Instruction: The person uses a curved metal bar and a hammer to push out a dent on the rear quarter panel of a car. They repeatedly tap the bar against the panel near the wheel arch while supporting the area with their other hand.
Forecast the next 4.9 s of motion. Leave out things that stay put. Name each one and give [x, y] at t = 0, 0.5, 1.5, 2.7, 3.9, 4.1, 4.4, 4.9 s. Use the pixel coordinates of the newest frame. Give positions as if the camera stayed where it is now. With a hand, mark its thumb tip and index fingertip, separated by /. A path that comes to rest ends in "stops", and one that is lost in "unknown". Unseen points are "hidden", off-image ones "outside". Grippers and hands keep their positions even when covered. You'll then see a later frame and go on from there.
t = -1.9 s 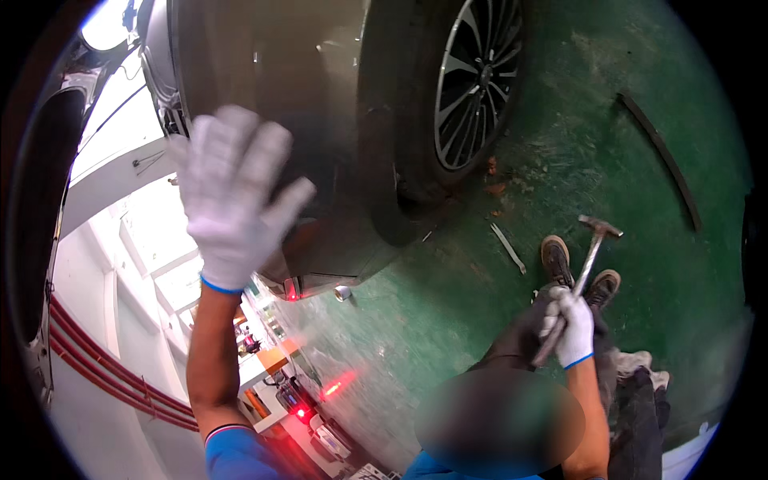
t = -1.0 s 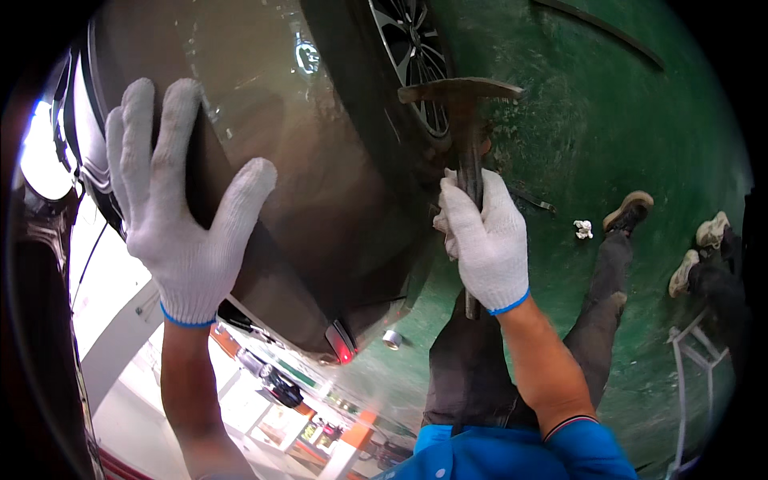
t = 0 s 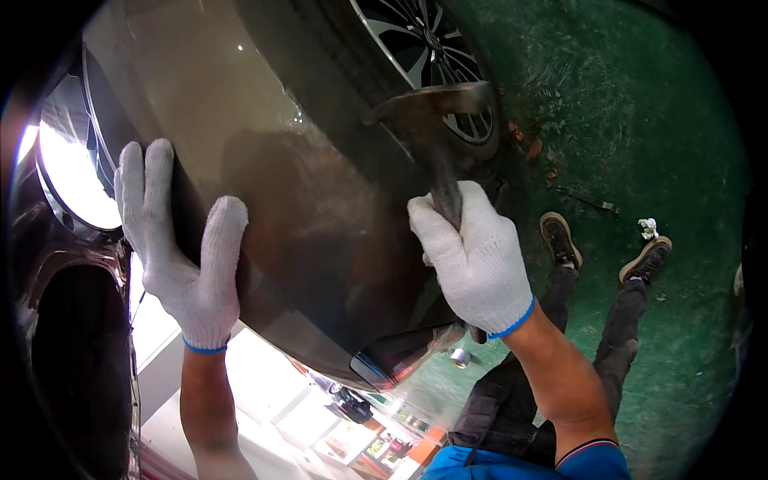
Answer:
rusty metal hammer: [443, 180] [442, 176] [450, 232] [471, 216] [488, 223] [498, 217] [489, 214] [484, 213]
left hand: [222, 205]/[158, 146] [227, 203]/[162, 146] [223, 203]/[162, 147] [380, 195]/[378, 141] [375, 168]/[382, 144] [370, 168]/[376, 145] [364, 164]/[370, 141] [358, 159]/[363, 135]
right hand: [416, 212]/[429, 211] [419, 202]/[434, 210] [429, 260]/[442, 257] [448, 241]/[455, 248] [455, 247]/[465, 246] [459, 241]/[467, 240] [452, 240]/[463, 241] [437, 245]/[455, 245]

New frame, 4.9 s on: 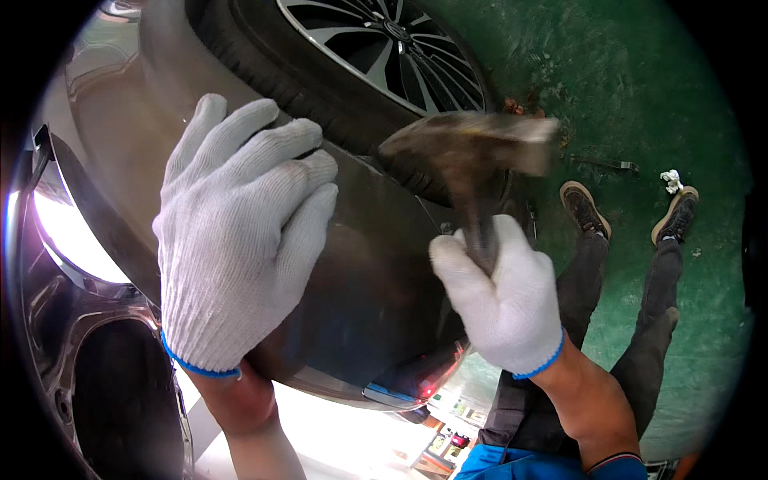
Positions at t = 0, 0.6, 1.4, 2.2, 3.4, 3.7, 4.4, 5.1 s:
rusty metal hammer: [476, 216] [443, 225] [478, 196] [461, 191] [502, 104] [488, 131] [447, 207] [476, 90]
left hand: [311, 195]/[312, 168] [305, 199]/[306, 169] [270, 189]/[258, 149] [210, 291]/[148, 240] [223, 296]/[166, 233] [210, 310]/[153, 248] [207, 310]/[165, 254] [208, 307]/[158, 247]
right hand: [428, 264]/[451, 258] [424, 259]/[444, 245] [475, 241]/[491, 177] [491, 243]/[484, 188] [510, 156]/[500, 122] [501, 165]/[497, 144] [489, 222]/[468, 191] [482, 146]/[471, 120]

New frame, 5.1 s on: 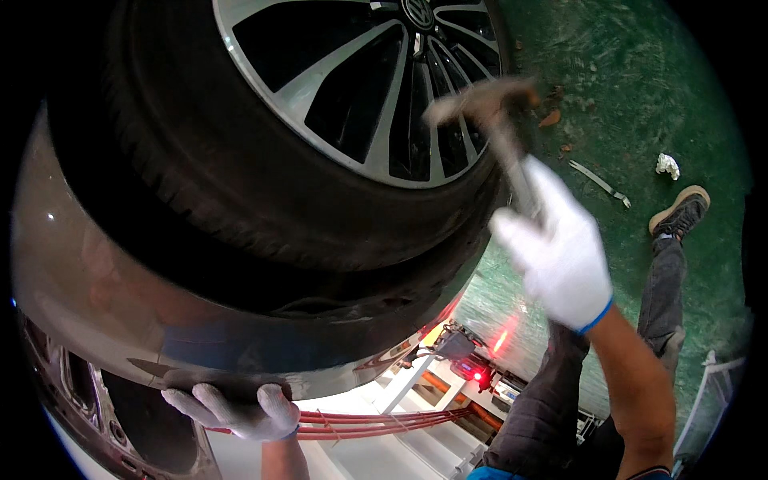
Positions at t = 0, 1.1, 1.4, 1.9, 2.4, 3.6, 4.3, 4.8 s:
rusty metal hammer: [512, 162] [438, 311] [499, 245] [446, 305] [466, 282] [443, 315] [441, 296] [450, 297]
left hand: [249, 395]/[197, 385] [256, 395]/[204, 383] [254, 397]/[205, 387] [253, 395]/[201, 386] [265, 391]/[202, 382] stops
right hand: [488, 260]/[491, 191] [442, 340]/[445, 351] [468, 302]/[470, 321] [449, 327]/[452, 339] [453, 322]/[460, 333] [440, 338]/[446, 357] [438, 323]/[440, 352] [440, 338]/[439, 362]

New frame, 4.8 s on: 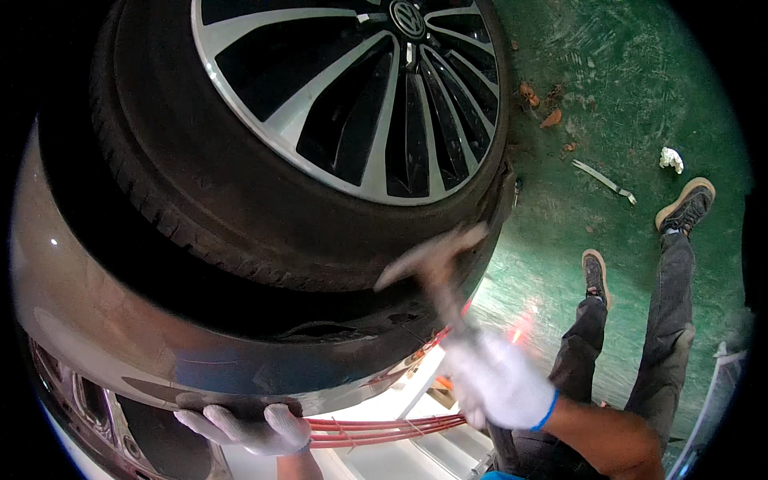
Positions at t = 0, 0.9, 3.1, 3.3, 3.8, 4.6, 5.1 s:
rusty metal hammer: [452, 312] [455, 305] [448, 247] [447, 286] [565, 284] [473, 334] [487, 329]
left hand: [276, 407]/[222, 402] [279, 407]/[227, 403] [259, 393]/[204, 392] [262, 390]/[210, 390] [390, 342]/[370, 323] [375, 306]/[322, 312] [373, 286]/[322, 289]
right hand: [442, 354]/[443, 376] [443, 359]/[457, 376] [441, 309]/[446, 272] [453, 324]/[459, 291] [551, 310]/[577, 255] [457, 353]/[462, 338] [463, 349]/[470, 336]

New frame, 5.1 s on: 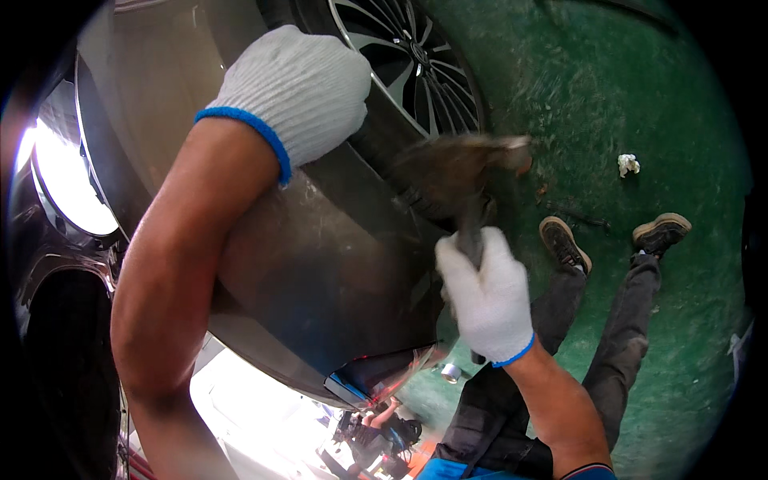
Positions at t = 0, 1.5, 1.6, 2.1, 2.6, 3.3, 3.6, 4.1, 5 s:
rusty metal hammer: [469, 222] [484, 199] [466, 214] [485, 230] [459, 236] [461, 231] [500, 226] [470, 191] [441, 200]
left hand: [361, 94]/[315, 96] [363, 81]/[345, 85] [368, 85]/[345, 87] [376, 179]/[362, 176] [380, 127]/[345, 122] [370, 128]/[342, 121] [401, 269]/[398, 201] [409, 312]/[417, 260] [410, 306]/[408, 270]
right hand: [440, 255]/[447, 249] [440, 233]/[452, 235] [439, 239]/[453, 241] [459, 251]/[463, 261] [437, 257]/[448, 263] [438, 251]/[449, 259] [480, 239]/[483, 250] [442, 219]/[450, 237] [422, 224]/[439, 235]

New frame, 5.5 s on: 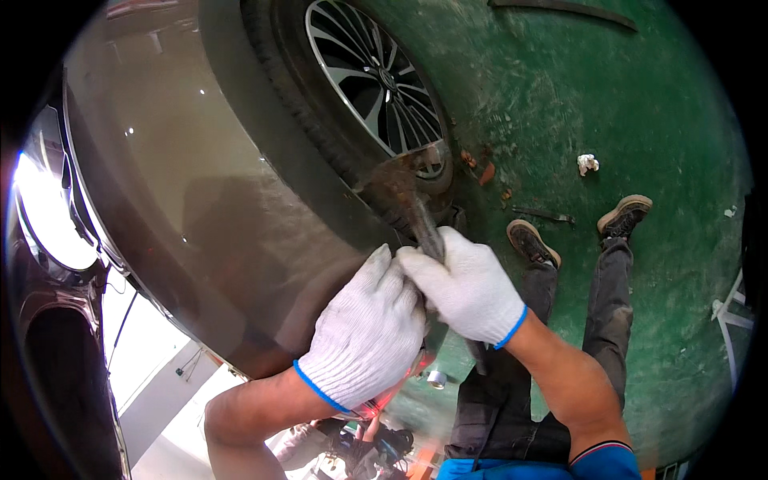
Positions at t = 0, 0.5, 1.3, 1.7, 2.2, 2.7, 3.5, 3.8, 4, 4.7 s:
rusty metal hammer: [424, 228] [493, 254] [443, 247] [449, 240] [445, 240] [426, 248] [520, 220] [458, 232] [429, 249] [449, 252]
left hand: [414, 324]/[407, 298] [338, 202]/[317, 162] [369, 163]/[328, 164] [368, 164]/[344, 171] [359, 173]/[350, 176] [356, 175]/[386, 165] [355, 166]/[380, 152] [362, 166]/[394, 150] [367, 165]/[398, 149] [374, 170]/[390, 160]
right hand: [408, 258]/[422, 259] [475, 260]/[481, 278] [426, 262]/[431, 271] [440, 261]/[440, 264] [435, 256]/[434, 259] [412, 269]/[416, 272] [474, 232]/[461, 246] [437, 249]/[439, 263] [417, 260]/[429, 263] [413, 266]/[421, 261]

